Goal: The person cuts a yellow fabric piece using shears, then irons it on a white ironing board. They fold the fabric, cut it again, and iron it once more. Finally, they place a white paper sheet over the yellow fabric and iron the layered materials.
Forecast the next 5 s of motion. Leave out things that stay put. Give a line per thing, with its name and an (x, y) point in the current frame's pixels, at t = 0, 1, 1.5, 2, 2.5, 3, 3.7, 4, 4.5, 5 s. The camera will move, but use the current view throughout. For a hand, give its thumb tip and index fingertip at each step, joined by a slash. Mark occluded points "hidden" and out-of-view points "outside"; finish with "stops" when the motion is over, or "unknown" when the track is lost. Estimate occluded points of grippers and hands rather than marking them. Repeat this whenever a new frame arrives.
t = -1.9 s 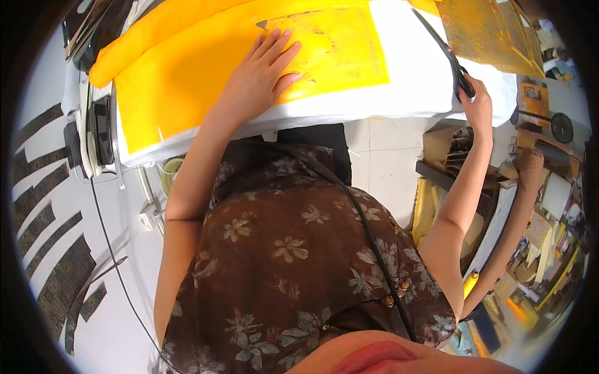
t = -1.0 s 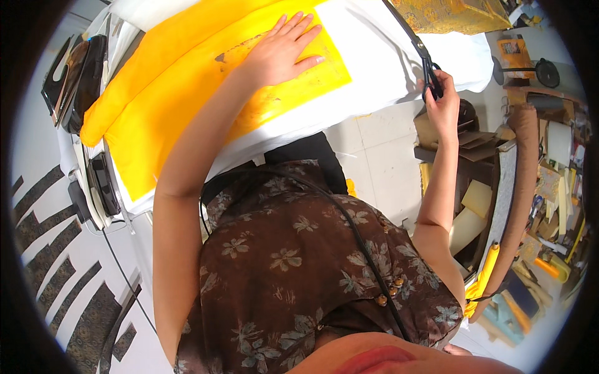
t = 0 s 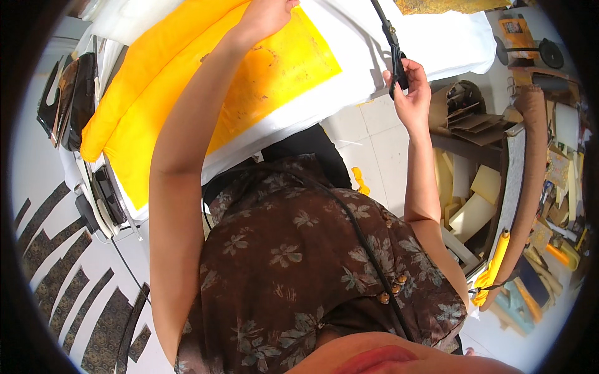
black tailor's shears: (391, 36) (307, 132) (300, 169) (291, 157) (290, 156) (288, 155) (282, 146) (281, 144) (277, 137) (270, 130)
left hand: (288, 1)/(288, 4) (227, 134)/(225, 124) (240, 122)/(238, 117) (248, 117)/(247, 113) (248, 117)/(247, 114) (249, 116)/(247, 113) (251, 120)/(249, 118) (252, 122)/(250, 119) (254, 128)/(251, 120) (255, 134)/(252, 127)
right hand: (382, 73)/(397, 63) (324, 178)/(321, 167) (316, 208)/(311, 197) (308, 199)/(301, 188) (303, 199)/(298, 188) (302, 196)/(297, 185) (294, 186)/(291, 176) (293, 183)/(289, 174) (289, 177)/(286, 168) (283, 168)/(279, 161)

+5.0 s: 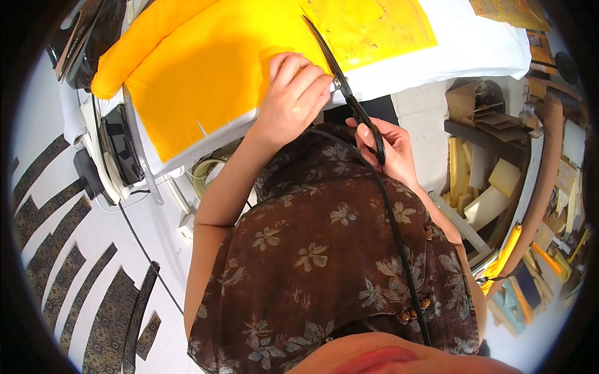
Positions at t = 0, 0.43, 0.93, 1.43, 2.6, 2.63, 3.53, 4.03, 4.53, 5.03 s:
black tailor's shears: (344, 88) (342, 81) (341, 69) (340, 66) (337, 56) (337, 55) (457, 9) outside outside outside
left hand: (325, 90)/(327, 80) (327, 92)/(329, 83) (334, 96)/(334, 84) (333, 97)/(335, 85) (336, 100)/(335, 88) (336, 101)/(335, 88) (403, 76)/(399, 42) (398, 81)/(397, 44) unknown
right hand: (356, 129)/(346, 123) (356, 119)/(344, 115) (360, 104)/(346, 106) (356, 100)/(344, 103) (353, 81)/(345, 89) (353, 82)/(345, 90) (480, 35)/(480, 29) (468, 19)/(474, 17) outside outside

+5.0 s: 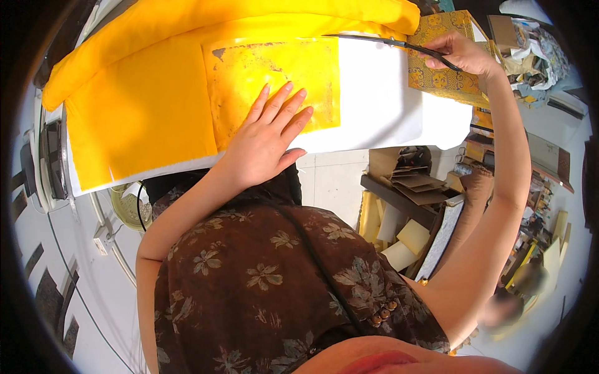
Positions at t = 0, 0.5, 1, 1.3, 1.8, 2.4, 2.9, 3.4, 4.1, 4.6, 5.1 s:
black tailor's shears: (398, 43) (397, 46) (385, 42) (385, 42) (374, 41) (363, 41) (349, 38) (331, 37) (311, 33) (298, 31) (294, 30)
right hand: (425, 66)/(417, 52) (424, 74)/(419, 57) (412, 67)/(404, 51) (411, 65)/(403, 52) (402, 67)/(392, 50) (392, 69)/(381, 52) (378, 61)/(370, 49) (361, 61)/(349, 44) (341, 54)/(334, 41) (329, 53)/(321, 41) (326, 51)/(318, 39)

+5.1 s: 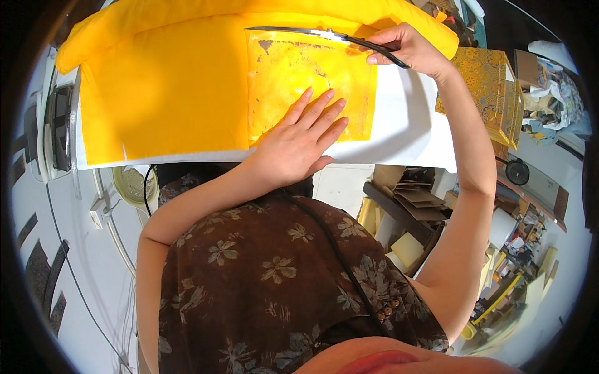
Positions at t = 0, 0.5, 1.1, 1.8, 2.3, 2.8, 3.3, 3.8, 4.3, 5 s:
black tailor's shears: (337, 36) (414, 62) (413, 95) (410, 100) stops
yellow fabric roll: (253, 7) (253, 7) (253, 7) (253, 7) (253, 7) outside outside hidden (457, 198) (458, 278)
stained yellow template sheet: (312, 84) (323, 94) (327, 90) stops
right hand: (367, 64)/(359, 50) (409, 103)/(418, 93) (407, 123)/(419, 112) outside outside (342, 0)/outside outside unknown

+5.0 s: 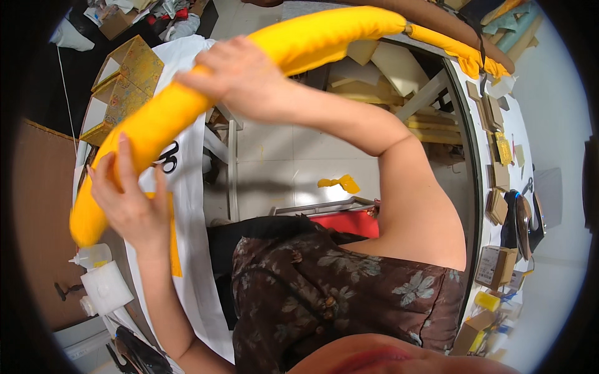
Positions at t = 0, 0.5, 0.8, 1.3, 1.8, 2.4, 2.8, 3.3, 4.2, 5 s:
yellow fabric roll: (211, 82) (347, 4) (354, 14) (253, 152) stops
stained yellow template sheet: (174, 234) (174, 234) (174, 234) (163, 244) (159, 251) (113, 215) (120, 226) (109, 242) (108, 306) (108, 306)
yellow fabric rectangle: (156, 246) (156, 246) (156, 246) (165, 243) (166, 264) (160, 282) (160, 282) (160, 282) (160, 282) hidden
white paper roll: outside outside outside outside outside outside outside outside (153, 368) outside
left hand: (147, 168)/(124, 135) (174, 290)/(159, 280) (177, 316)/(171, 315) (144, 275)/(141, 276) (144, 276)/(145, 277) (157, 362)/(154, 363) outside outside outside/(126, 356) outside/(126, 365)
right hand: (215, 83)/(182, 79) outside (315, 4)/outside (139, 244)/(137, 242) (131, 255)/(131, 252) (131, 241)/(124, 235) (148, 250)/(145, 243) (124, 245)/(111, 241) (146, 306)/(141, 294) (132, 342)/(115, 329)

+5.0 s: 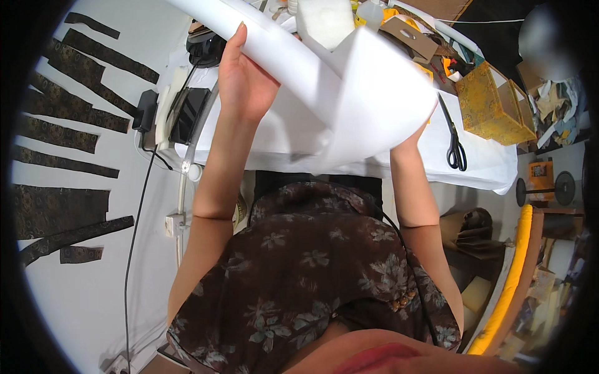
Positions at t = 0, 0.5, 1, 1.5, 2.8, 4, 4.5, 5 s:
white paper roll: (267, 47) (284, 82) (258, 62) (299, 50) (204, 108) (257, 121) (254, 121) (247, 124)
left hand: (232, 29)/(267, 24) (252, 67)/(282, 58) (206, 44)/(238, 25) (213, 14)/outside (183, 114)/(211, 94) (269, 105)/(264, 104) (263, 107)/(251, 106) (255, 108)/(242, 86)
right hand: (368, 89)/(383, 69) (447, 76)/(446, 61) (435, 70)/(455, 56) (352, 52)/(339, 50) (341, 83)/(350, 72) (401, 88)/(410, 87) (398, 76)/(401, 74) (401, 61)/(403, 57)

